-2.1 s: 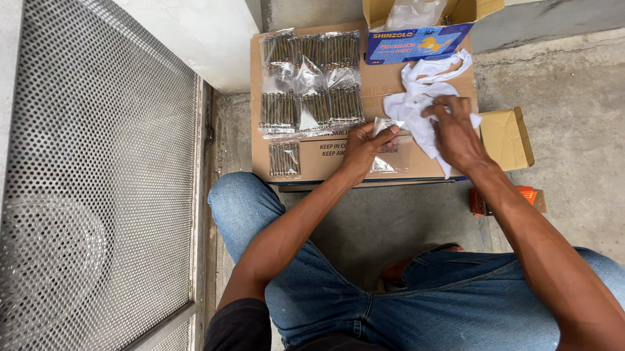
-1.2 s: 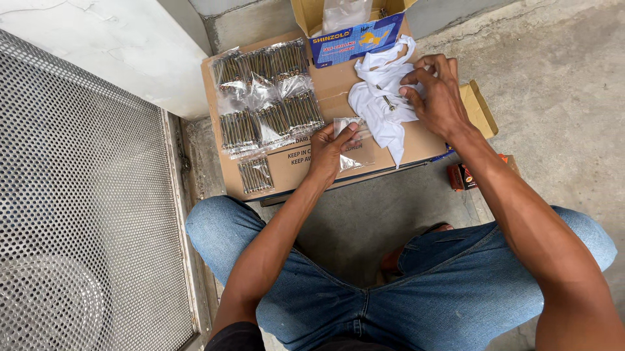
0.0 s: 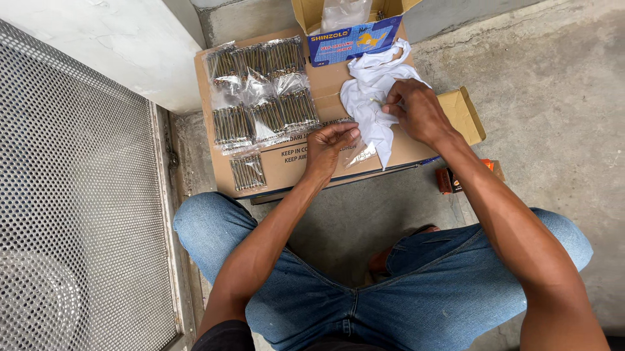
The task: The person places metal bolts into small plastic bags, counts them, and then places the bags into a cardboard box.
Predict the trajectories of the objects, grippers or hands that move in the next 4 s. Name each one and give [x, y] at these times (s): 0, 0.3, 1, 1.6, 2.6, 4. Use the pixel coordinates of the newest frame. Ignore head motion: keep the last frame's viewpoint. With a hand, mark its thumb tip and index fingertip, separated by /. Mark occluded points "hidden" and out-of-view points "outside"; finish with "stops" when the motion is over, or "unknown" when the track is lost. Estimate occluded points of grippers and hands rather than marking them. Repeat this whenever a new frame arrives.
small clear plastic bag: [355, 146] [355, 148] [358, 148] [361, 142] [354, 135] [363, 126]
metal bolt: [387, 105] [375, 104] [368, 117] [351, 129] [343, 134] [354, 127]
left hand: [360, 137]/[357, 128] [364, 138]/[358, 129] [366, 138]/[361, 127] [362, 137]/[371, 133] [350, 129]/[363, 121] [362, 147]/[359, 115]
right hand: [386, 114]/[390, 108] [378, 104]/[382, 97] [370, 114]/[375, 114] [359, 120]/[365, 131] [359, 128]/[343, 110] [371, 143]/[368, 83]

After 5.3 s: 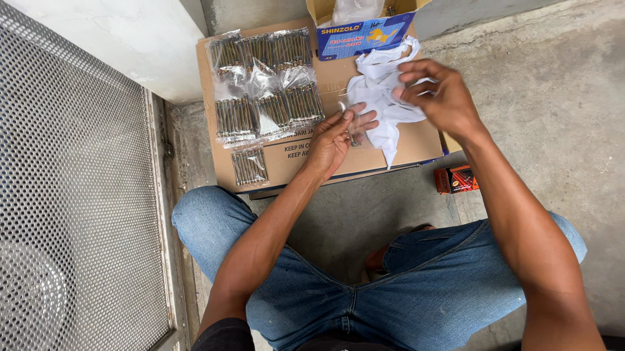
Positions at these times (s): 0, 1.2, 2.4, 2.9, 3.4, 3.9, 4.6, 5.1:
metal bolt: hidden hidden hidden hidden hidden hidden [385, 98] [391, 79]
left hand: [352, 120]/[367, 111] [343, 122]/[358, 112] [343, 118]/[349, 114] [341, 119]/[347, 113] [343, 121]/[348, 115] [342, 122]/[347, 116] [351, 121]/[358, 117] [361, 125]/[365, 121]
right hand: [398, 99]/[400, 77] [418, 134]/[414, 130] [391, 109]/[384, 84] [391, 118]/[373, 105] [393, 122]/[377, 111] [395, 116]/[392, 112] [391, 111]/[387, 102] [399, 88]/[386, 81]

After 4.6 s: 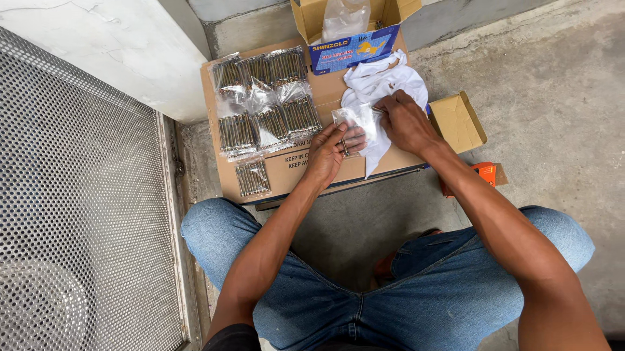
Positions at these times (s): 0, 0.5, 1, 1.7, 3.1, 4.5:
small clear plastic bag: [354, 130] [355, 138] [354, 141] [354, 142] [353, 140] [366, 145]
white cloth rag: [381, 99] [365, 102] stops
metal bolt: [379, 108] [381, 91] [380, 109] [377, 113] [349, 131] hidden
left hand: [346, 132]/[352, 129] [355, 136]/[360, 132] [358, 136]/[362, 132] [359, 137]/[364, 133] [355, 135]/[360, 131] [371, 163]/[367, 133]
right hand: [386, 121]/[381, 113] [389, 99]/[376, 93] [391, 110]/[386, 111] [393, 108]/[384, 115] [354, 132]/[356, 119] [356, 135]/[363, 127]

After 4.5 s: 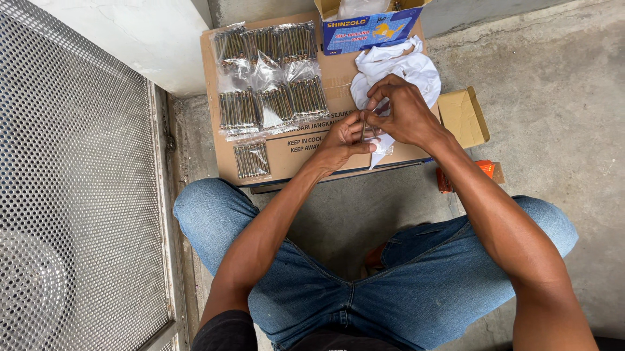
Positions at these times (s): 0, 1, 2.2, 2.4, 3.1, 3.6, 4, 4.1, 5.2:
small clear plastic bag: [375, 134] [361, 114] [361, 113] [364, 110] [360, 111] [359, 112] [361, 116] stops
left hand: [379, 153]/[377, 121] [365, 125]/[362, 111] [346, 109]/[362, 100] [344, 106]/[353, 99] [340, 108]/[346, 102] [341, 106]/[348, 100] [354, 111]/[361, 101] [354, 112]/[360, 100] [344, 110]/[367, 103]
right hand: [366, 122]/[374, 115] [376, 139]/[386, 95] [369, 141]/[382, 96] [368, 141]/[380, 97] [358, 140]/[372, 97] [356, 143]/[373, 99] [358, 147]/[368, 103] [360, 146]/[369, 104] [364, 148]/[371, 103]

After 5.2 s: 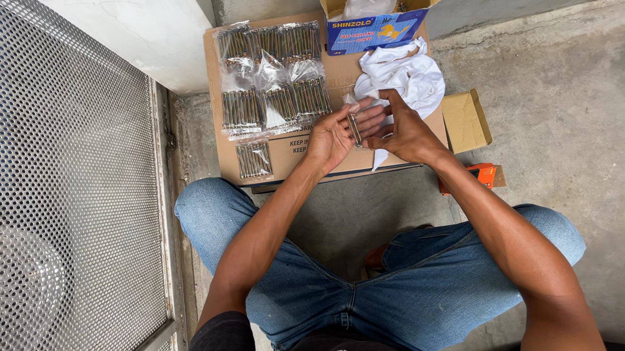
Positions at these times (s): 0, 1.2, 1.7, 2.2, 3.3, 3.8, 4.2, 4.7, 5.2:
left hand: [348, 112]/[371, 104] [366, 121]/[374, 108] [363, 112]/[369, 102] [357, 107]/[371, 105] [345, 109]/[360, 108] [344, 108]/[360, 106] [344, 107]/[360, 107] [344, 112]/[353, 114] [354, 115]/[361, 108]
right hand: [368, 150]/[375, 104] [452, 72]/[458, 62] [429, 136]/[431, 139] [432, 138]/[432, 140] [384, 117]/[384, 106] [383, 124]/[377, 114] [387, 138]/[369, 128] [391, 119]/[385, 116] [398, 121]/[392, 94]

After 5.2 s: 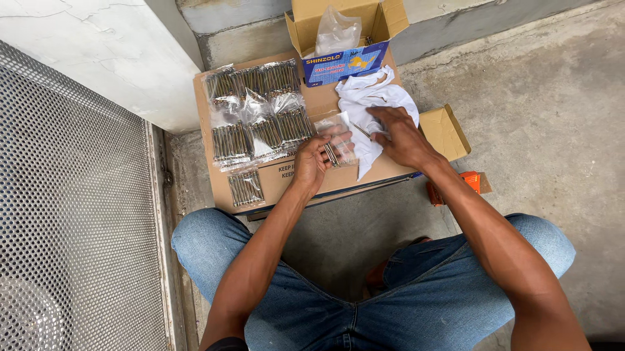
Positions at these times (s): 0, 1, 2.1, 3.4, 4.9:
small clear plastic bag: [336, 139] [350, 147] [357, 154] [348, 145] [351, 139]
metal bolt: [362, 131] [382, 112] [357, 147] hidden hidden
left hand: [333, 139]/[339, 133] [355, 161]/[359, 135] [359, 161]/[365, 142] [344, 143]/[353, 132] [343, 136]/[354, 126]
right hand: [376, 142]/[368, 118] [392, 121]/[391, 104] [360, 135]/[362, 137] [362, 161]/[359, 118] [396, 143]/[398, 142]

